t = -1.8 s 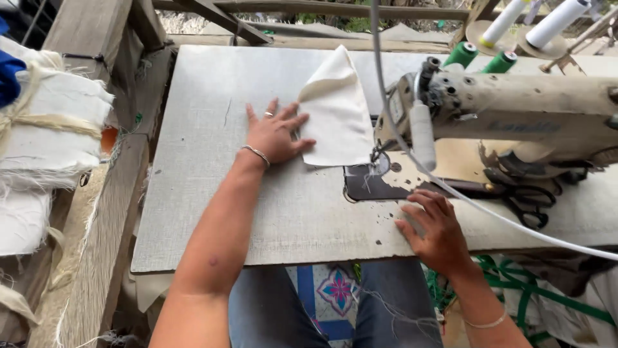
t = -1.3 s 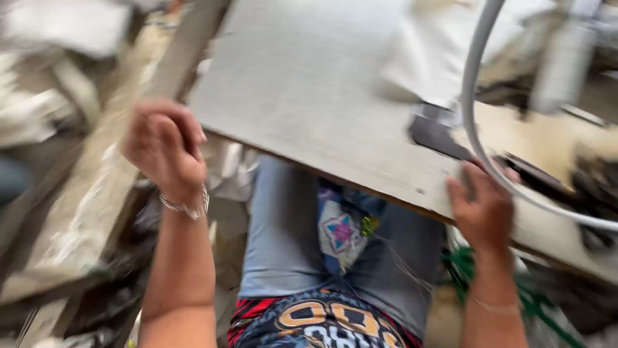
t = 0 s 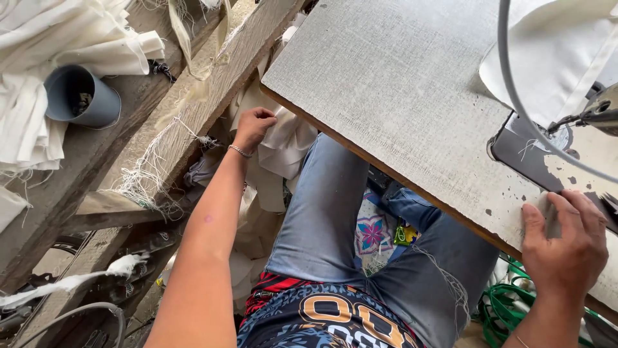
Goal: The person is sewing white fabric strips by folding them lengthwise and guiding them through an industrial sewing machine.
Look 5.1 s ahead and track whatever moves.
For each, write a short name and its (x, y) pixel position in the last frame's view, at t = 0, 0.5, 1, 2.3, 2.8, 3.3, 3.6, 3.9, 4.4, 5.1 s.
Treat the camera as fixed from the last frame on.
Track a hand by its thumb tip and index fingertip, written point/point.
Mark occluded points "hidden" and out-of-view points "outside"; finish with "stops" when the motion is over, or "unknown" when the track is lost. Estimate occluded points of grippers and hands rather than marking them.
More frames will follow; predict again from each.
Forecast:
white fabric piece: (282, 133) (271, 237) (299, 339) outside (451, 192) (440, 150) outside (385, 144) (444, 171) (482, 128)
left hand: (276, 121)/(278, 120) (324, 253)/(317, 221) (421, 347)/(400, 325) outside/(521, 12) (381, 140)/(393, 144) (419, 44)/(406, 55) outside (311, 94)/(319, 76) (402, 93)/(405, 85) (458, 169)/(486, 138)
right hand: (532, 204)/(553, 196) (363, 265)/(377, 220) (381, 339)/(357, 282) outside (541, 236)/(535, 224) (572, 193)/(552, 198) outside (495, 139)/(484, 127) (545, 180)/(546, 170) (474, 236)/(500, 200)

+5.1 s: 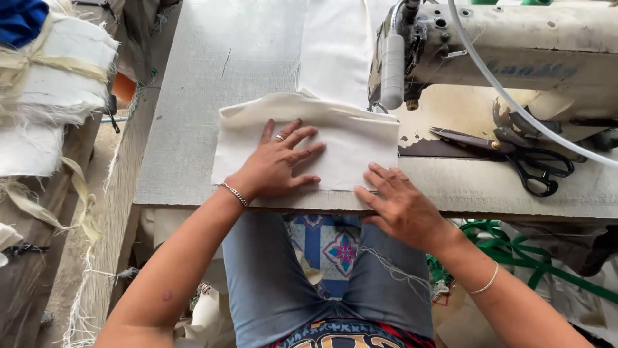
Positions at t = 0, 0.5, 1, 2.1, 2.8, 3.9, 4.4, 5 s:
white fabric piece: (311, 145) (311, 159) (313, 157) (310, 160) (304, 180) (328, 191) (330, 173) (327, 184)
left hand: (317, 181)/(323, 148) (329, 208)/(334, 204) (331, 194)/(339, 192) (331, 194)/(333, 192) (335, 209)/(348, 203) (367, 181)/(369, 149) (367, 173)/(370, 142) (366, 170)/(367, 143)
right hand: (359, 223)/(354, 188) (377, 205)/(374, 203) (388, 192)/(385, 186) (399, 190)/(404, 192) (377, 157)/(405, 159) (368, 149)/(369, 128) (368, 143)/(371, 125) (323, 243)/(354, 239)

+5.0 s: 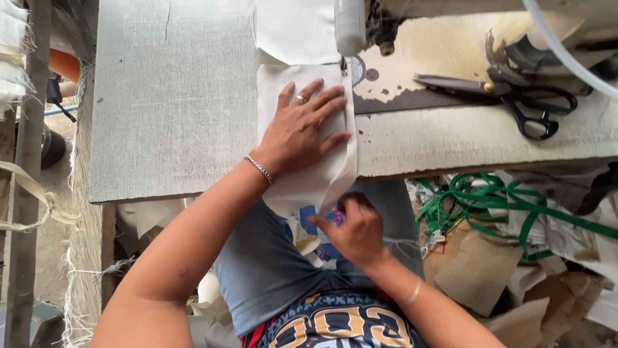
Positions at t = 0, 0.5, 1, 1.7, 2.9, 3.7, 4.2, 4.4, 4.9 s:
white fabric piece: (307, 155) (310, 168) (309, 166) (313, 166) (313, 165) (307, 166) (296, 166) (303, 183) (311, 176)
left hand: (348, 135)/(347, 102) (349, 134)/(347, 103) (358, 210)/(353, 196) (361, 246)/(363, 235) (357, 265)/(361, 276) (352, 268)/(351, 283) (343, 189)/(346, 183) (337, 181)/(340, 152) (339, 168)/(352, 142)
right hand: (310, 219)/(343, 211) (326, 218)/(340, 208) (362, 237)/(346, 241) (367, 222)/(358, 222) (351, 247)/(351, 252) (369, 251)/(365, 238) (356, 278)/(341, 270) (368, 283)/(353, 274) (373, 274)/(353, 261)

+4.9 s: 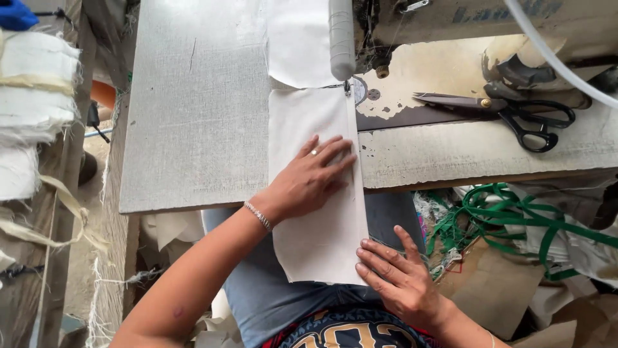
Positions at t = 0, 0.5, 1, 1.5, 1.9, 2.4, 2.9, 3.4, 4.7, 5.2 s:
white fabric piece: (317, 189) (317, 184) (316, 138) (315, 123) (315, 116) (314, 104) (311, 96) (307, 52) (299, 50) (299, 50)
left hand: (344, 182)/(355, 157) (341, 194)/(359, 181) (338, 144)/(356, 129) (342, 201)/(365, 184) (342, 201)/(364, 177) (342, 186)/(361, 166) (341, 186)/(357, 168) (336, 120)/(351, 101) (121, 130)/(116, 123) (210, 213)/(203, 212)
right hand: (376, 281)/(356, 269) (373, 277)/(361, 264) (366, 205)/(358, 199) (365, 200)/(360, 198) (370, 192)/(364, 187) (365, 181)/(362, 164) (360, 186)/(360, 166) (355, 126)/(360, 105) (350, 123)/(349, 100) (366, 116)/(366, 95)

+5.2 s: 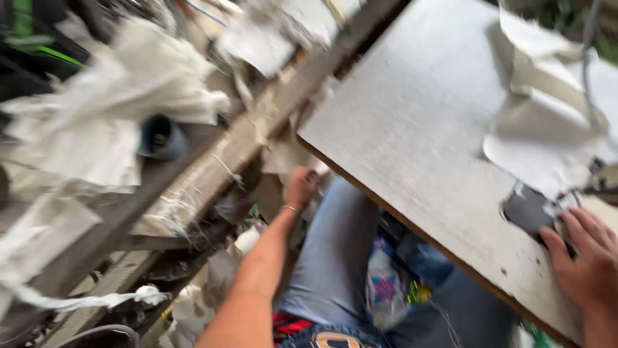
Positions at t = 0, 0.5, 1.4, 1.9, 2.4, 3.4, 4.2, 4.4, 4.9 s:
white fabric piece: (317, 174) (309, 186) (291, 334) (386, 273) (484, 36) (469, 216) stops
left hand: (319, 179)/(316, 174) (310, 164)/(312, 169) (382, 328)/(365, 308) (426, 210)/(427, 189) unknown

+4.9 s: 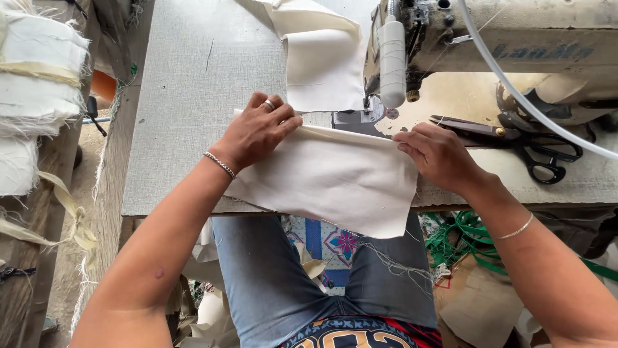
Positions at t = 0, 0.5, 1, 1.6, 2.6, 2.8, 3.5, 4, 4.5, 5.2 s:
white fabric piece: (323, 179) (260, 168) (249, 152) (259, 151) (265, 152) (264, 150) (266, 167) (279, 190) (322, 168) (333, 180)
left hand: (291, 122)/(293, 123) (305, 112)/(307, 117) (268, 184)/(303, 181) (260, 190)/(265, 182) (246, 192)/(247, 189) (244, 188)/(243, 187) (264, 205)/(267, 202) (305, 217)/(352, 173) (356, 195)/(370, 173) (364, 170)/(372, 135)
right hand: (400, 145)/(396, 139) (303, 241)/(297, 231) (337, 165)/(324, 159) (346, 168)/(344, 172) (355, 177)/(357, 175) (355, 174)/(359, 175) (365, 155)/(368, 154) (366, 140)/(374, 131) (370, 145)/(369, 131) (374, 139)/(372, 124)

